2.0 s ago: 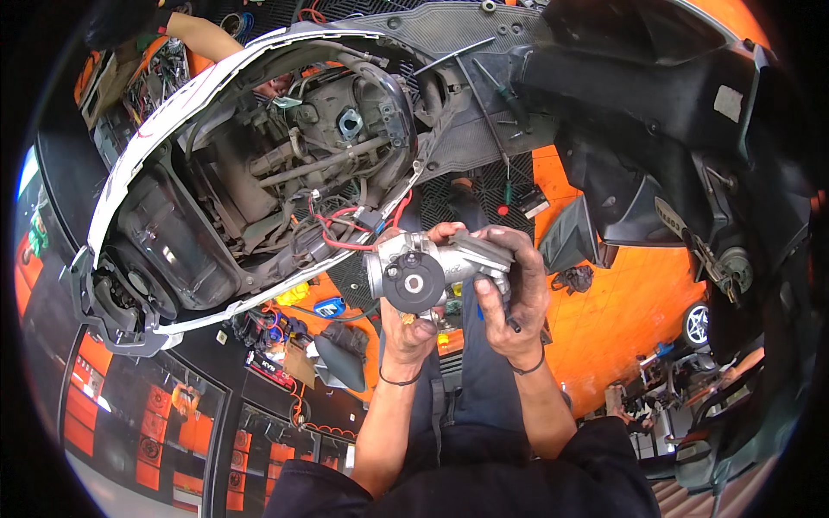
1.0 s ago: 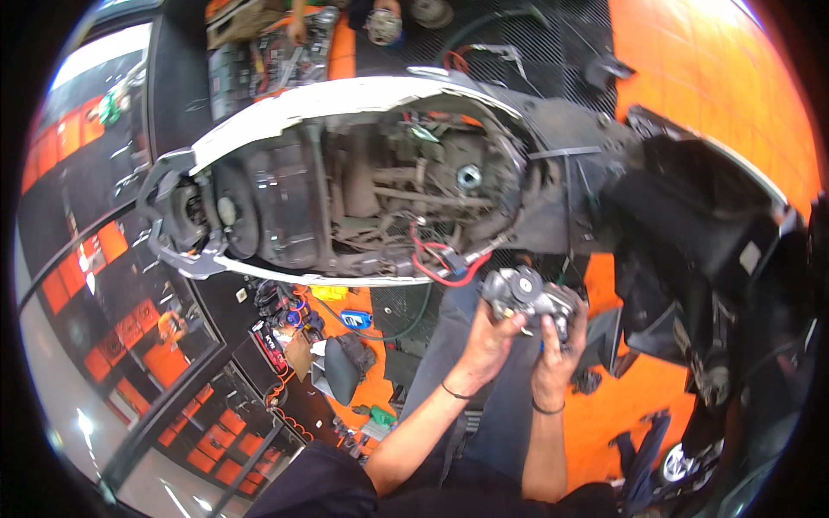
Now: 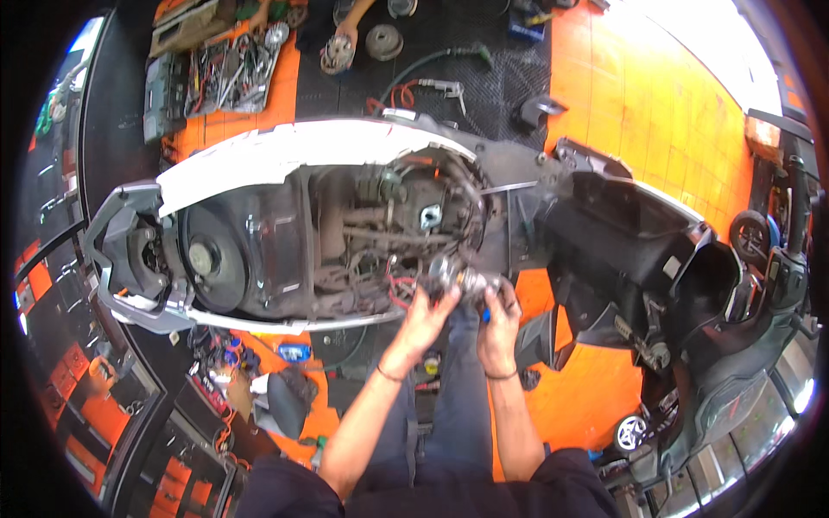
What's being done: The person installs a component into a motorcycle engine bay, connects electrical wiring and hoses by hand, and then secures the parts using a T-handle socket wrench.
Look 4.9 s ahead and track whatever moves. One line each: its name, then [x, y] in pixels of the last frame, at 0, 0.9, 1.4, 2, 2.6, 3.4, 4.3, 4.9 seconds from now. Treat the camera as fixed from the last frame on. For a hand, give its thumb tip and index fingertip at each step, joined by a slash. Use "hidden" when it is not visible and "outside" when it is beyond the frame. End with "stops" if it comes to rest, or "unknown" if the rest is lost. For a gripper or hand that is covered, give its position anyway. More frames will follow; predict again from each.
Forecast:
silver throttle body with intake manifold: [461, 280] [413, 215] [408, 218] [409, 210] [411, 211] stops
left hand: [455, 289]/[449, 274] [376, 219]/[378, 216] [378, 219]/[377, 209] [391, 220]/[386, 212] [385, 220]/[379, 213] [413, 236]/[386, 209] [412, 237]/[380, 210] [408, 232]/[379, 211]
right hand: [489, 291]/[490, 278] [440, 210]/[453, 210] [434, 214]/[445, 208] [433, 214]/[441, 191] [438, 200]/[445, 186] [433, 211]/[447, 209] [435, 222]/[454, 212] [429, 227]/[442, 213]

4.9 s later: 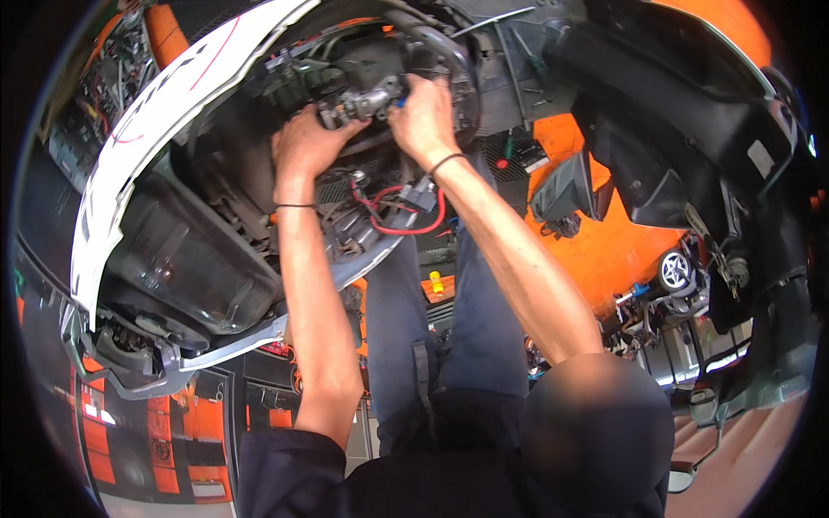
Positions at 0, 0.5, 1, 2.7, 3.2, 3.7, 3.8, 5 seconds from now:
small metal bolt: hidden hidden hidden [461, 110] [397, 106] hidden hidden hidden
left hand: [367, 126]/[320, 113] [347, 133]/[295, 97] [528, 213]/[538, 189] [405, 115]/[413, 119] [409, 120]/[415, 113] [391, 136]/[408, 116] [389, 136]/[406, 114] [379, 95]/[330, 76]
right hand: [393, 107]/[406, 81] [377, 121]/[403, 84] [531, 87]/[545, 104] [474, 107]/[465, 98] [410, 119]/[400, 104] [409, 120]/[387, 108] [409, 118]/[389, 107] [380, 121]/[393, 117]

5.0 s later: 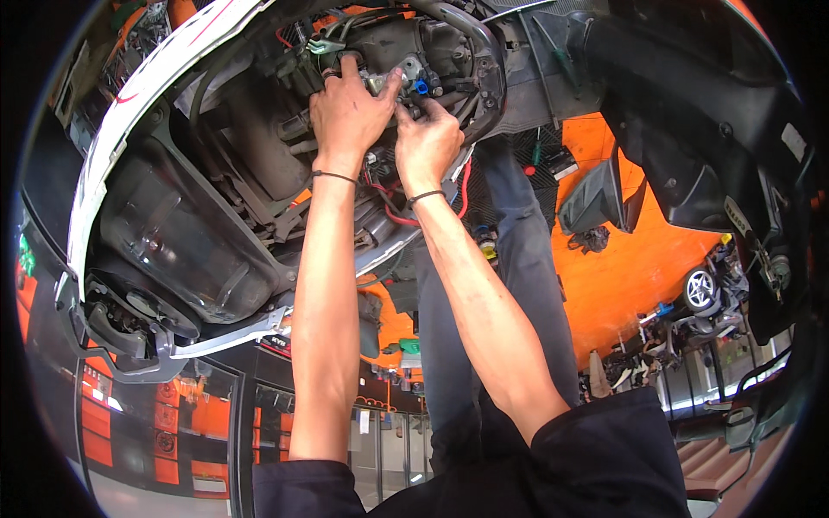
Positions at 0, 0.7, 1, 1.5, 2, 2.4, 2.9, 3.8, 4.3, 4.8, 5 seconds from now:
silver throttle body with intake manifold: [392, 82] [410, 71] [416, 70] [417, 71] [416, 73] [420, 71] [412, 76] [417, 73] [419, 65] [415, 67] [409, 73]
left hand: [399, 77]/[349, 59] [400, 74]/[355, 53] [413, 68]/[366, 47] [418, 69]/[372, 47] [406, 70]/[360, 49] [414, 64]/[367, 47] [408, 88]/[372, 42] [401, 73]/[377, 43] [391, 56]/[386, 42] [413, 74]/[380, 45] [400, 80]/[381, 50]
right hand: [400, 105]/[414, 102] [411, 97]/[425, 93] [417, 95]/[431, 97] [416, 100]/[431, 98] [408, 98]/[428, 92] [420, 103]/[441, 98] [427, 63]/[414, 37] [425, 61]/[418, 51] [433, 55]/[427, 49] [428, 56]/[441, 45] [422, 52]/[424, 48]

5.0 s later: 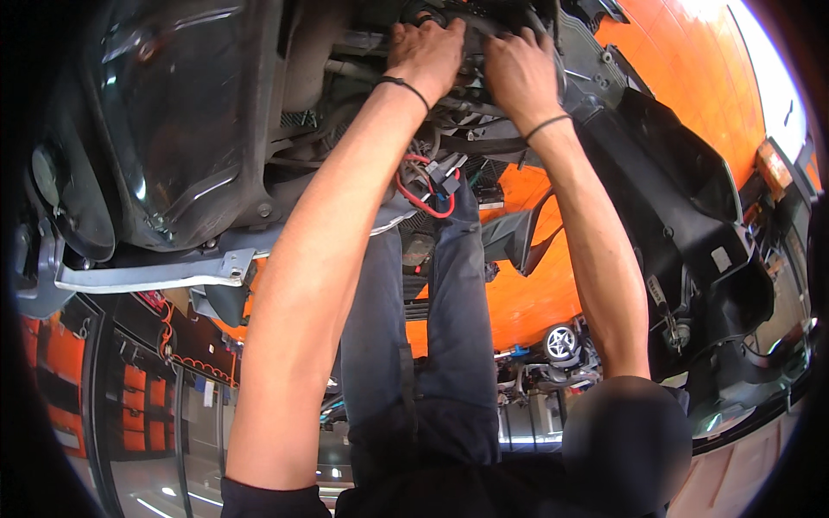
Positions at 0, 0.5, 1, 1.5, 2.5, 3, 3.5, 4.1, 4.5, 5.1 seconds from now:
silver throttle body with intake manifold: [471, 67] [446, 56] [456, 63] stops
T-handle socket wrench: hidden [566, 118] [547, 93] [593, 122] [407, 154] [399, 153] [372, 167] [411, 141] [398, 118] [383, 124]
left hand: [451, 66]/[453, 31] [436, 72]/[435, 22] [438, 72]/[437, 13] [443, 83]/[464, 9] [371, 296]/[340, 249] [354, 300]/[326, 254] [329, 313]/[308, 270] [367, 277]/[285, 190] [440, 382]/[414, 222] [299, 353]/[354, 274]
right hand: [494, 58]/[494, 56] [468, 47]/[473, 45] [549, 96]/[561, 94] [584, 133]/[591, 128] [384, 237]/[373, 219] [376, 244]/[363, 226] [350, 261]/[339, 243] [374, 202]/[380, 163] [380, 170]/[387, 144] [370, 184]/[359, 142]

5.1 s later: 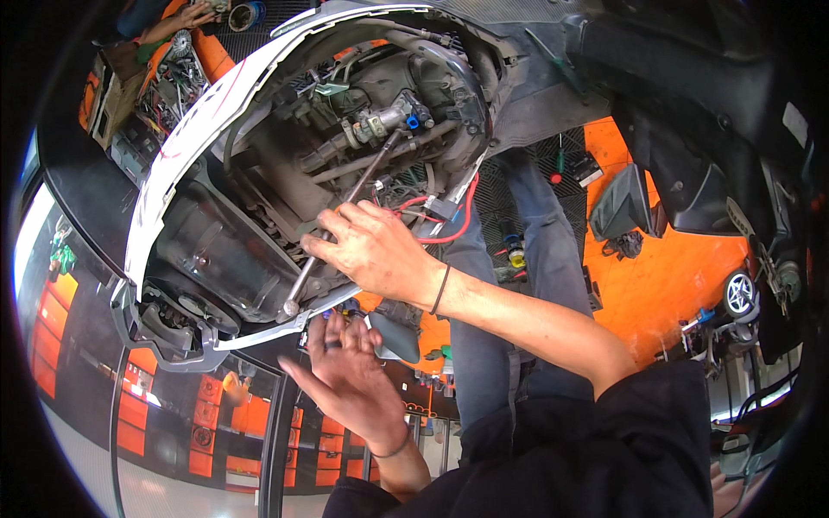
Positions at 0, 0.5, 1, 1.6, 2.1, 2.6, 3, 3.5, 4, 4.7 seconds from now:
T-handle socket wrench: [337, 215] [346, 221] [346, 225] [353, 226] [346, 224] [349, 223] [350, 225] [351, 237] [348, 211] [329, 193]
left hand: [286, 356]/[323, 316] [284, 400]/[264, 367] [323, 314]/[290, 280] [322, 326]/[242, 315] [285, 404]/[235, 352] [323, 319]/[260, 300] [287, 346]/[239, 329] [344, 327]/[262, 287] [345, 301]/[266, 265] [244, 402]/[169, 353]
right hand: [334, 260]/[312, 242] [346, 253]/[346, 243] [350, 252]/[346, 240] [353, 254]/[353, 245] [338, 266]/[337, 256] [340, 266]/[338, 254] [347, 262]/[345, 253] [352, 267]/[349, 252] [348, 250]/[342, 231] [334, 210]/[333, 194]

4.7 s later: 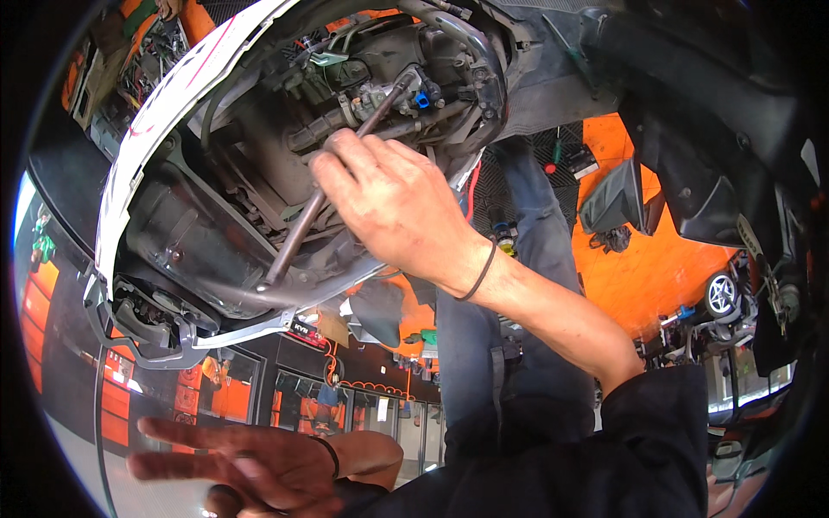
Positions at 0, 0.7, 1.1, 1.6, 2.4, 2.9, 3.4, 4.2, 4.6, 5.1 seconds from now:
T-handle socket wrench: [329, 176] [325, 169] [331, 173] [341, 178] [341, 180] [339, 173] [365, 185] [342, 171] [330, 216] [379, 215]
left hand: [243, 442]/[146, 390] [290, 376]/[295, 270] [297, 294]/[211, 234] [228, 350]/[176, 266] [274, 388]/[232, 327] [269, 341]/[245, 238] [198, 259]/[204, 223] [118, 208]/[194, 120] [143, 181]/[211, 102] [406, 186]/[397, 160]
right hand: [333, 196]/[334, 178] [316, 218]/[302, 194] [329, 224]/[318, 204] [336, 223]/[331, 205] [346, 206]/[335, 187] [333, 204]/[322, 184] [378, 221]/[354, 193] [273, 286]/[289, 276] [276, 315]/[294, 308] [328, 342]/[352, 324]

